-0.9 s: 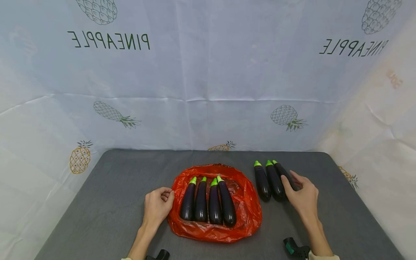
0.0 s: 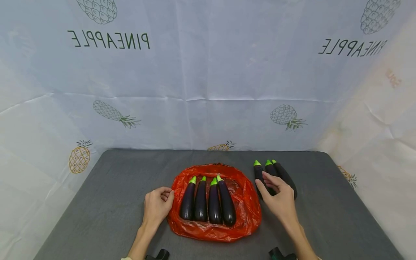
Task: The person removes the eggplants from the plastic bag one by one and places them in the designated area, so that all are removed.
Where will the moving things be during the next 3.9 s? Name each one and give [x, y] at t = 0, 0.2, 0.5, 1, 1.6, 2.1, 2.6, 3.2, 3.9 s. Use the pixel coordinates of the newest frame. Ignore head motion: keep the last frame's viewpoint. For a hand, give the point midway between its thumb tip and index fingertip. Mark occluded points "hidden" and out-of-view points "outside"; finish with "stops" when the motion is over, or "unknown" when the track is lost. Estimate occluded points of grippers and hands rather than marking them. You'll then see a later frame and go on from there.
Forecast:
right hand: [261, 180] [258, 181] [252, 181] [237, 188] [228, 196] [226, 199] [225, 200] [225, 200] [227, 196]

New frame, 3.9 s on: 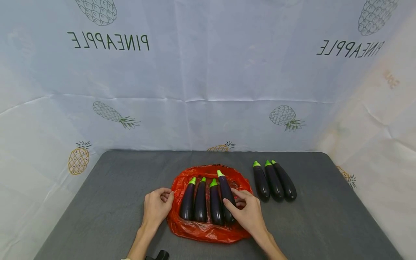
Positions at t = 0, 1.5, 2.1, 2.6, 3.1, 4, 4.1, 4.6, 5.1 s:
dark purple eggplant with pale green stem: [227, 196] [256, 178] [270, 172] [283, 170] [292, 170] [297, 172] [297, 172] [296, 174] [295, 176]
right hand: [227, 197] [260, 180] [275, 176] [287, 173] [297, 172] [303, 175] [303, 175] [302, 178] [301, 179]

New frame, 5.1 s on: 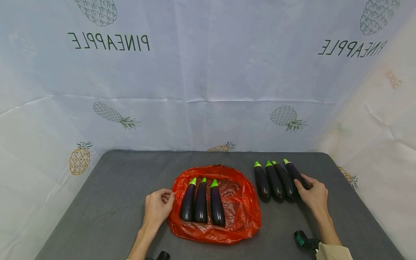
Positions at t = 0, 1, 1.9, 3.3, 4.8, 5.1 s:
right hand: [302, 180] [302, 180] [301, 179] [272, 178] [226, 194] [220, 198]

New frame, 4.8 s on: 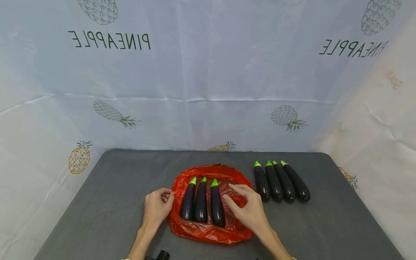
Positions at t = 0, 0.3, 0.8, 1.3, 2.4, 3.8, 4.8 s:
plump purple eggplant with bright green stem: [217, 203] [217, 203] [217, 203] [217, 202] [219, 197] [251, 177] [272, 171]
right hand: [226, 193] [220, 198] [217, 201] [214, 203] [217, 198] [254, 178] [276, 173]

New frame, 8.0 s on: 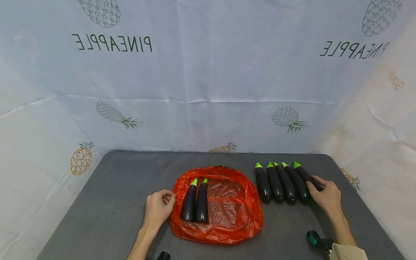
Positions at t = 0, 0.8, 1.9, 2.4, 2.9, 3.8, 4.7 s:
right hand: [314, 181] [319, 182] [303, 179] [282, 181] [267, 183] [240, 190] [214, 200]

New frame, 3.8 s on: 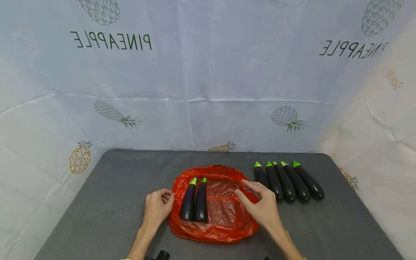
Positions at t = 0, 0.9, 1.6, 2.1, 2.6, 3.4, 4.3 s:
slender dark eggplant with small green stem: [202, 201] [202, 201] [202, 201] [202, 202] [201, 202] [203, 200] [220, 193]
right hand: [239, 189] [213, 199] [204, 203] [202, 204] [199, 205] [202, 202] [219, 196]

